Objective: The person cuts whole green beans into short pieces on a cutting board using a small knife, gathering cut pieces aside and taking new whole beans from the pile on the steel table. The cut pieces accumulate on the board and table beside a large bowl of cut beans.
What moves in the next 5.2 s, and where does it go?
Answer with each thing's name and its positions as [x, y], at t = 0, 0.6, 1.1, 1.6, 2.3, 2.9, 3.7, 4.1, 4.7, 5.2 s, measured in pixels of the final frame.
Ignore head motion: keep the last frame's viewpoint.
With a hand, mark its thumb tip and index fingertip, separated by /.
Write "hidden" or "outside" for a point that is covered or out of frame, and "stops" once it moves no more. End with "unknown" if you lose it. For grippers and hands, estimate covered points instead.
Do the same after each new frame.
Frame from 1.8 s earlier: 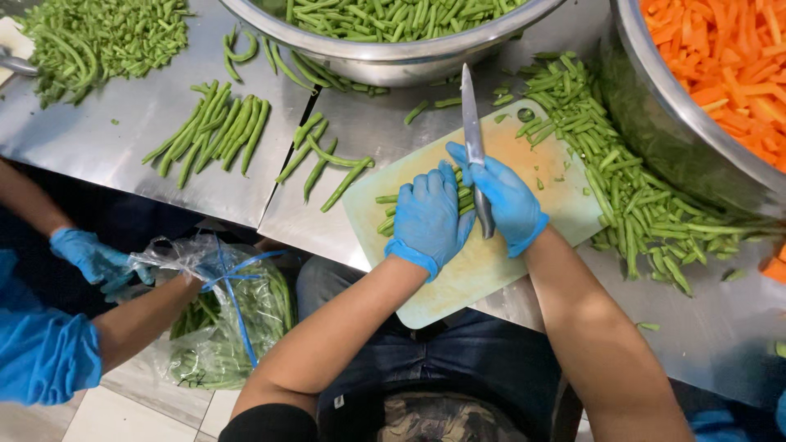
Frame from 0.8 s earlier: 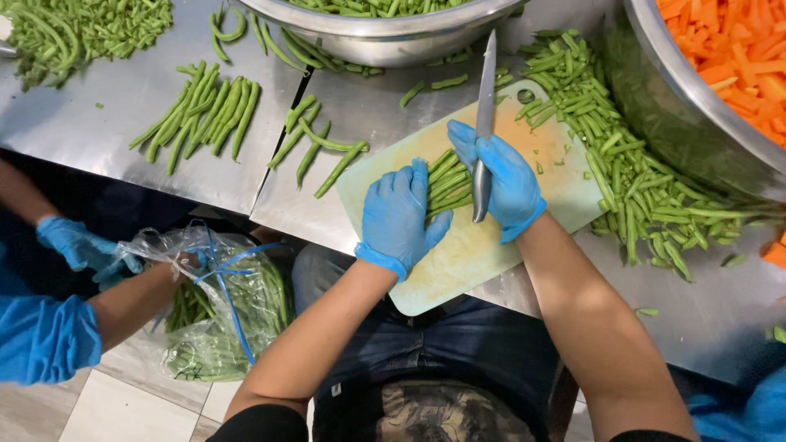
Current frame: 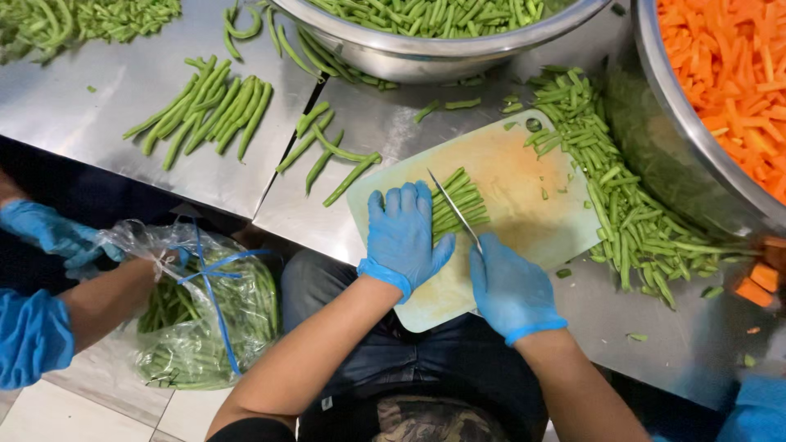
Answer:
small steel knife: [465, 226] [477, 241] [476, 253] [458, 228] [557, 210] [548, 212] stops
bundle of green beans: [450, 205] [451, 208] [452, 209] [449, 211] [447, 212] [440, 214] [430, 214] [413, 218] [427, 214] [424, 211]
left hand: [450, 237]/[420, 181] [454, 241]/[428, 198] [454, 248]/[428, 198] [452, 245]/[426, 197] [446, 244]/[425, 191] [443, 242]/[423, 191] [423, 226]/[414, 179] [382, 224]/[382, 182] [424, 240]/[408, 185] [420, 232]/[408, 189]
right hand: [475, 252]/[485, 251] [484, 270]/[497, 272] [485, 282]/[496, 285] [474, 261]/[480, 258] [555, 244]/[563, 202] [476, 226]/[459, 196] unknown

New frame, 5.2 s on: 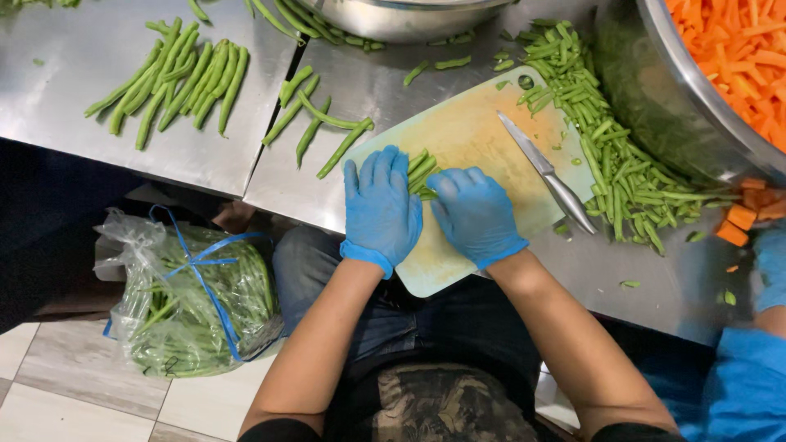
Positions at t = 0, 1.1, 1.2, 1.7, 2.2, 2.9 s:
small steel knife: [547, 172] [547, 172] [547, 172] [550, 174] [511, 199] [505, 206]
bundle of green beans: [420, 176] [442, 177] stops
left hand: [416, 199]/[401, 154] [382, 184]/[384, 146] [403, 197]/[401, 160] [459, 200]/[423, 136] [447, 202]/[429, 154] [448, 204]/[431, 159]
right hand: [437, 203]/[434, 183] [505, 233]/[514, 224] [501, 235]/[510, 226] [560, 189]/[595, 162] [521, 226]/[521, 198] [516, 239]/[516, 220]

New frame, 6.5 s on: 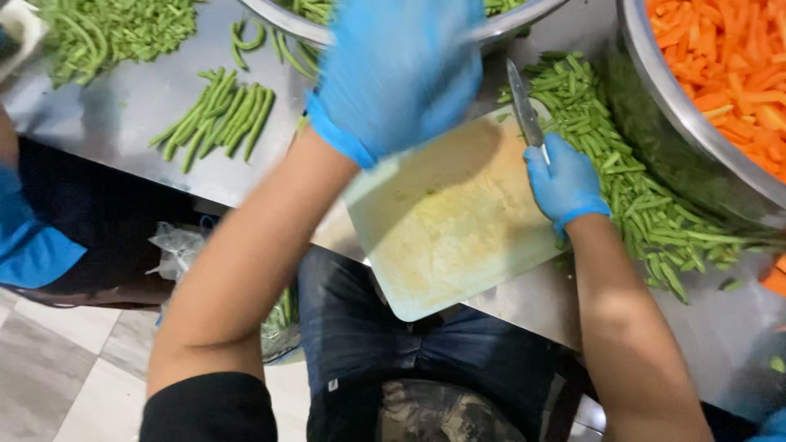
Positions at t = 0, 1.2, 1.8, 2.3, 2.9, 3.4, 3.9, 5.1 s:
small steel knife: [534, 135] [539, 131] [537, 134] [541, 125] [525, 137] [517, 145] [517, 151] [484, 177]
pair of green beans: hidden [311, 137] [403, 174] [477, 204] [467, 188] [462, 170] [456, 177] [469, 180]
left hand: [477, 123]/[468, 101] [326, 163]/[298, 135] [265, 145]/[247, 147] [469, 221]/[462, 210] [464, 205]/[452, 192] [461, 185]/[449, 172] [454, 194]/[445, 180] [465, 191]/[459, 179]
right hand: [526, 148]/[542, 152] [530, 147]/[542, 150] [528, 148]/[546, 153] [517, 142]/[538, 154] [515, 156]/[536, 160] [509, 162]/[529, 166] [513, 170]/[528, 175] [488, 191]/[501, 195]

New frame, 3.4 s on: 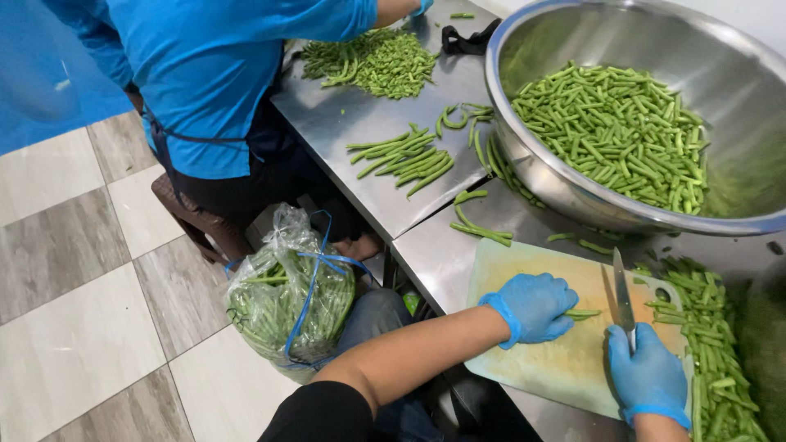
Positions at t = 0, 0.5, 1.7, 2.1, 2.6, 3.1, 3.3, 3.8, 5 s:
small steel knife: [626, 322] [632, 328] [590, 331] [595, 372] [637, 351] [544, 333] [542, 342] [593, 366] [584, 394]
pair of green beans: [578, 314] [571, 317] [575, 325] [580, 328] [556, 322] [552, 323] [552, 327] [561, 324] [582, 343]
left hand: [568, 325]/[561, 309] [558, 329]/[557, 313] [567, 333]/[563, 319] [568, 333]/[562, 318] [554, 303]/[537, 292] [533, 336]/[531, 319] [530, 337]/[528, 320] [542, 312]/[543, 290] [563, 337]/[570, 333]
right hand: [614, 332]/[628, 347] [623, 342]/[632, 355] [590, 345]/[598, 355] [600, 397]/[601, 404] [622, 365]/[634, 381] [542, 352]/[550, 360] [546, 371]/[550, 377] [601, 387]/[602, 399] [582, 420]/[589, 433]

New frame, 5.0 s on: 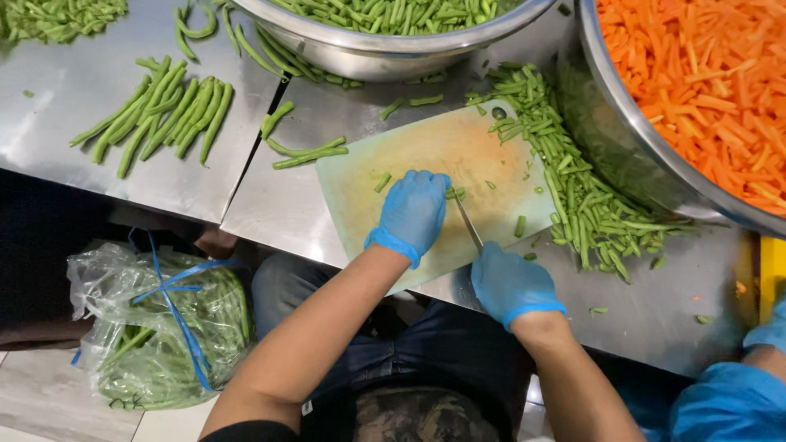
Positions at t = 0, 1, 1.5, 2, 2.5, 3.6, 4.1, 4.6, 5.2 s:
small steel knife: [473, 233] [534, 213] [498, 195] [462, 177] [454, 151] [441, 171] [422, 202] [427, 222] [438, 232]
straight green bean: [309, 158] [309, 158] [309, 158] [314, 143] [326, 165] [412, 192] [411, 209] [419, 203] [430, 211]
left hand: [435, 197]/[439, 190] [428, 178]/[377, 102] [493, 166]/[447, 101] [341, 177]/[289, 132] [320, 181]/[301, 153] [397, 207]/[394, 187] [402, 223]/[392, 204] [405, 221]/[404, 209] [402, 212]/[396, 203]
right hand: [480, 256]/[490, 260] [528, 223]/[537, 227] unknown

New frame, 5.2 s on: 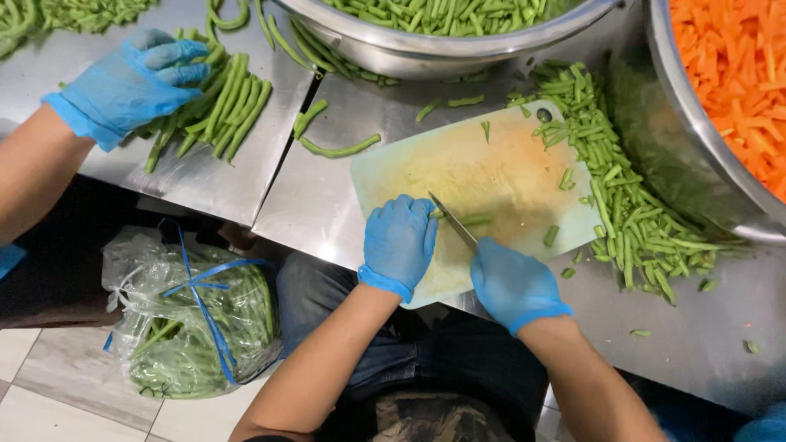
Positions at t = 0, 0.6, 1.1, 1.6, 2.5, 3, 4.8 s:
small steel knife: [470, 241] [528, 239] [539, 234] [541, 230] [529, 235] [514, 251] [549, 246]
straight green bean: [464, 220] [470, 218] [483, 205] hidden hidden hidden hidden
curved green bean: [338, 152] [338, 152] [338, 152] [338, 152] [438, 212] [448, 238] hidden
left hand: [435, 220]/[429, 210] [407, 198]/[420, 183] [476, 206]/[470, 198] outside [429, 229]/[433, 203] [404, 252]/[398, 196] unknown
right hand: [477, 256]/[484, 256] [525, 251]/[523, 263] [534, 244]/[528, 253] [539, 242]/[531, 249] [525, 247]/[520, 253] [511, 267]/[510, 270] [536, 252]/[549, 249]

